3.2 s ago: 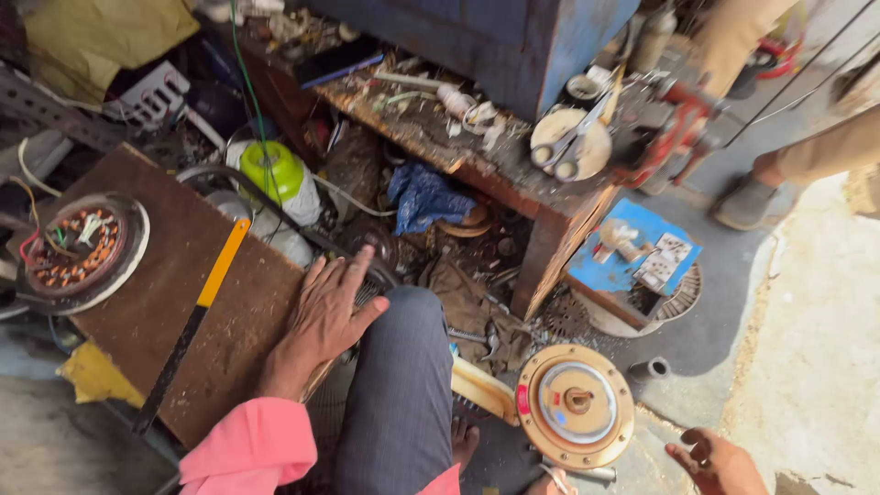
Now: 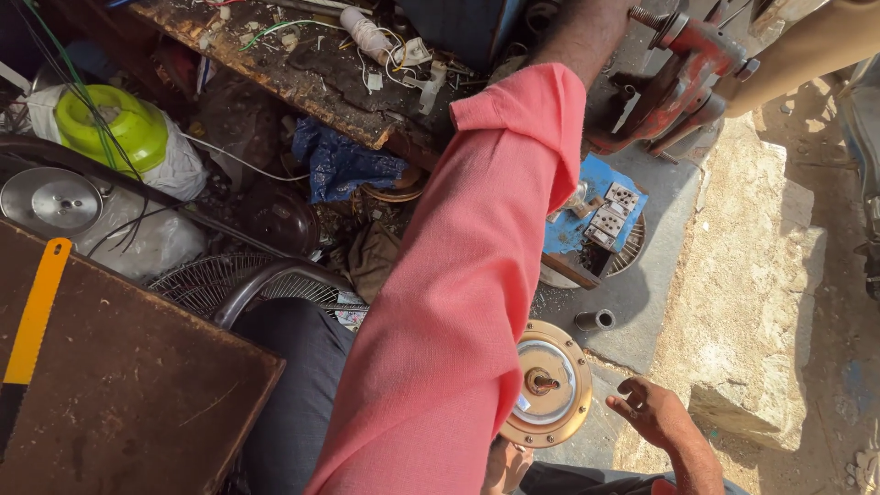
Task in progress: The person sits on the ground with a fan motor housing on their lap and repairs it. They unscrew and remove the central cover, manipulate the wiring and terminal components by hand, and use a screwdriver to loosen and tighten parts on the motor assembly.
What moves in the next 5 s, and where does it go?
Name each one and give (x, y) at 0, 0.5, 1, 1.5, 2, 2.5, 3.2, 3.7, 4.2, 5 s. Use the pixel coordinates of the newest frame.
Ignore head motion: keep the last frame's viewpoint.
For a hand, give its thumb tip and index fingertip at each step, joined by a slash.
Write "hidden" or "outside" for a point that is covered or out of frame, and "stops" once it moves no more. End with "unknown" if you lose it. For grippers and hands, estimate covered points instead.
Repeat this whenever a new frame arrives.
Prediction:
round gold fan motor housing: (539, 384) (539, 384) (539, 384) (539, 384) (539, 384) (531, 420) (529, 416) (535, 413) (542, 412) (546, 422)
long screwdriver with worn tan handle: hidden hidden hidden (288, 423) (695, 478) (621, 384) (585, 361) (585, 376) (575, 380) (583, 382)
right hand: (608, 400)/(624, 394) (612, 395)/(627, 387) (626, 409)/(643, 393) (592, 440)/(612, 410) (607, 457)/(596, 435) (599, 383)/(626, 360) (574, 380)/(584, 365) (576, 384)/(582, 371) (588, 371)/(589, 361) (591, 369)/(597, 354)

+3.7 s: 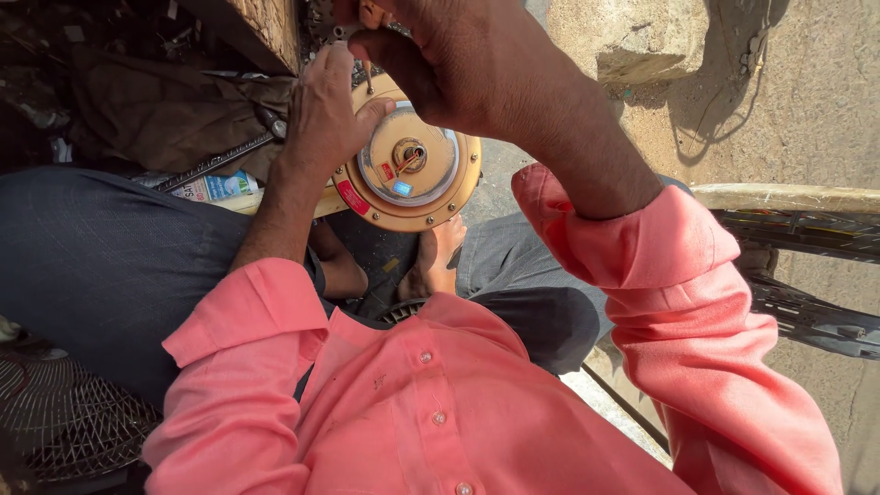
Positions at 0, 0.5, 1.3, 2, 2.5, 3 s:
round gold fan motor housing: (407, 157) (416, 151) (424, 158) (425, 151) (419, 151) (386, 145)
long screwdriver with worn tan handle: (370, 33) (375, 42) (392, 38) (399, 29) (405, 31) (313, 87)
left hand: (389, 101)/(353, 70) (414, 125)/(356, 75) (417, 133)/(364, 80) (418, 130)/(364, 79) (415, 134)/(364, 80) (225, 119)/(231, 110)
right hand: (367, 56)/(357, 24) (369, 22)/outside (370, 13)/outside (387, 29)/outside (387, 6)/outside (391, 61)/outside

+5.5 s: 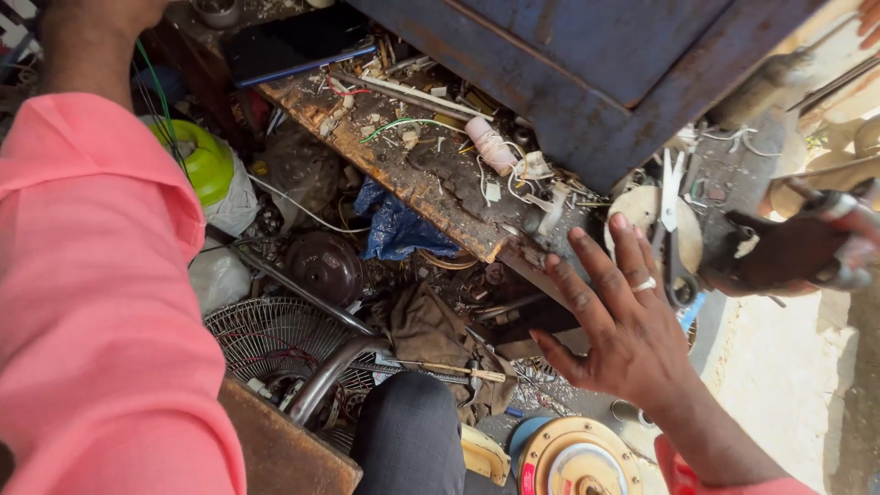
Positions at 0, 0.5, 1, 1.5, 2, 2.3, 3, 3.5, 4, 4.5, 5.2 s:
round gold fan motor housing: (582, 476) (582, 476) (545, 430) (551, 454) (548, 458) (550, 462) (543, 460) stops
small translucent yellow screwdriver: hidden (471, 136) outside outside (588, 446) (589, 443) (575, 436) hidden hidden hidden hidden
right hand: (537, 332)/(552, 255) (599, 423)/(634, 392) (586, 490)/(644, 449) outside/(631, 446) outside/(625, 451) outside/(631, 454) outside/(623, 452) outside/(613, 452) outside/(616, 454) outside/(622, 458) outside/(625, 459)

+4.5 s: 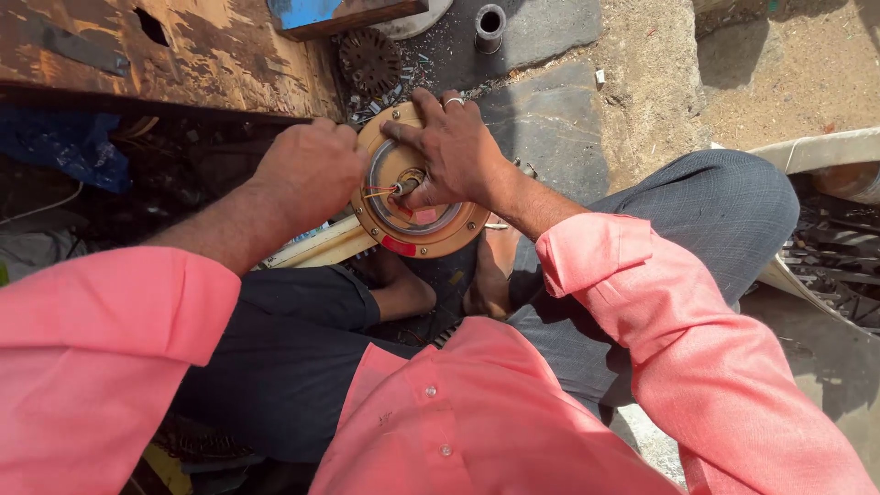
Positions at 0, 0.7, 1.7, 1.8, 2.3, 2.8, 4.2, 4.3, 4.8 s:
round gold fan motor housing: (419, 180) (411, 183) (404, 183) (412, 184) (408, 185) (404, 182) (401, 187) (404, 188) (414, 186)
left hand: (338, 176)/(336, 165) (325, 172)/(314, 163) (325, 174)/(316, 171) (327, 188)/(317, 179) (336, 181)/(330, 177) (309, 178)/(293, 162) (321, 172)/(315, 174) (330, 179)/(323, 179) (333, 180)/(324, 179)

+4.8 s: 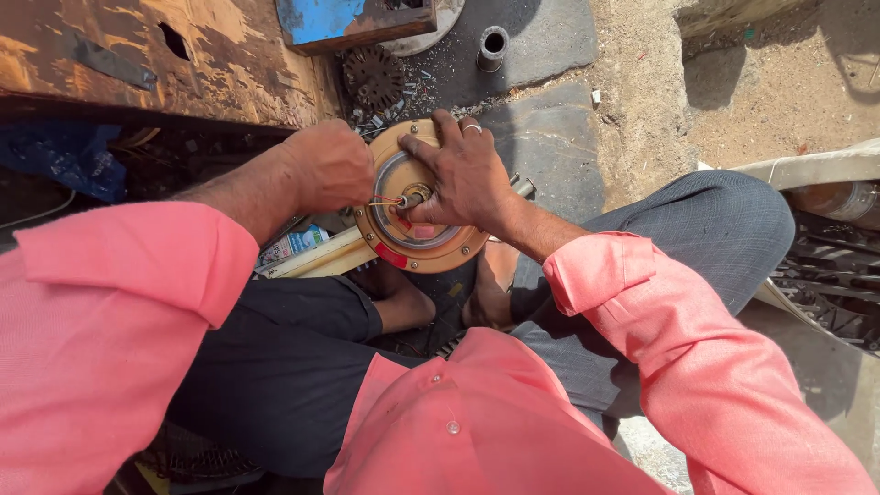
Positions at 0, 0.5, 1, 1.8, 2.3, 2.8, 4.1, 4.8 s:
round gold fan motor housing: (422, 197) (421, 196) (416, 197) (404, 203) (407, 196) stops
small translucent yellow screwdriver: hidden hidden hidden (322, 134) (323, 261) (325, 259) (295, 241) (306, 252)
left hand: (341, 192)/(332, 191) (333, 186)/(333, 173) (336, 183)/(331, 183) (338, 164)/(312, 155) (331, 268)/(320, 258) (335, 262)/(322, 258) (287, 250)/(282, 239) (315, 251)/(303, 248)
right hand: (403, 216)/(403, 134) (401, 219)/(402, 133) (402, 222)/(402, 135) (382, 229)/(424, 150) (383, 217)/(386, 136) (384, 215)/(389, 135) (378, 207)/(395, 130) (379, 208)/(395, 130)

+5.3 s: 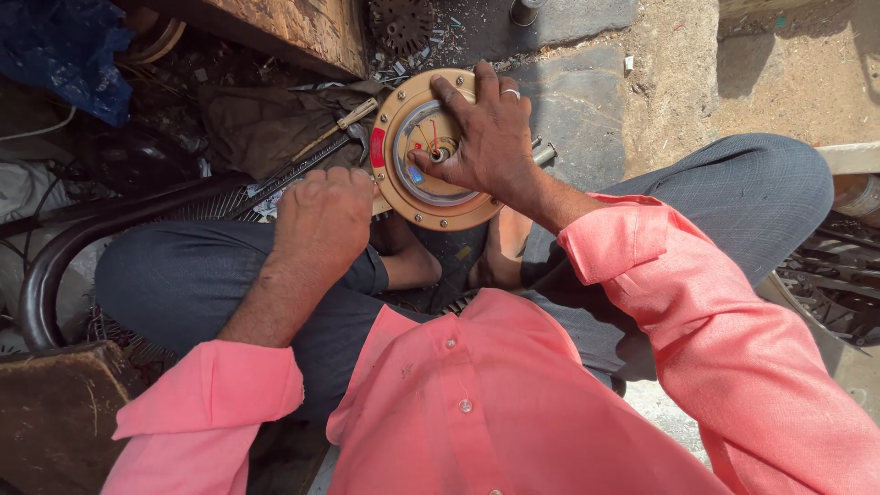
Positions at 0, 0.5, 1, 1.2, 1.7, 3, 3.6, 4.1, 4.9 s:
left hand: (374, 202)/(360, 176) (365, 189)/(365, 176) (358, 198)/(353, 196) (375, 198)/(364, 187) (365, 204)/(356, 189) (393, 230)/(390, 219) (396, 220)/(395, 205) (403, 221)/(409, 198) (398, 221)/(396, 212)
right hand: (414, 164)/(441, 83) (414, 161)/(443, 80) (413, 162)/(442, 80) (417, 161)/(443, 82) (409, 165)/(464, 64) (415, 150)/(442, 72) (416, 152)/(444, 71) (415, 150)/(443, 69) (416, 160)/(442, 79)

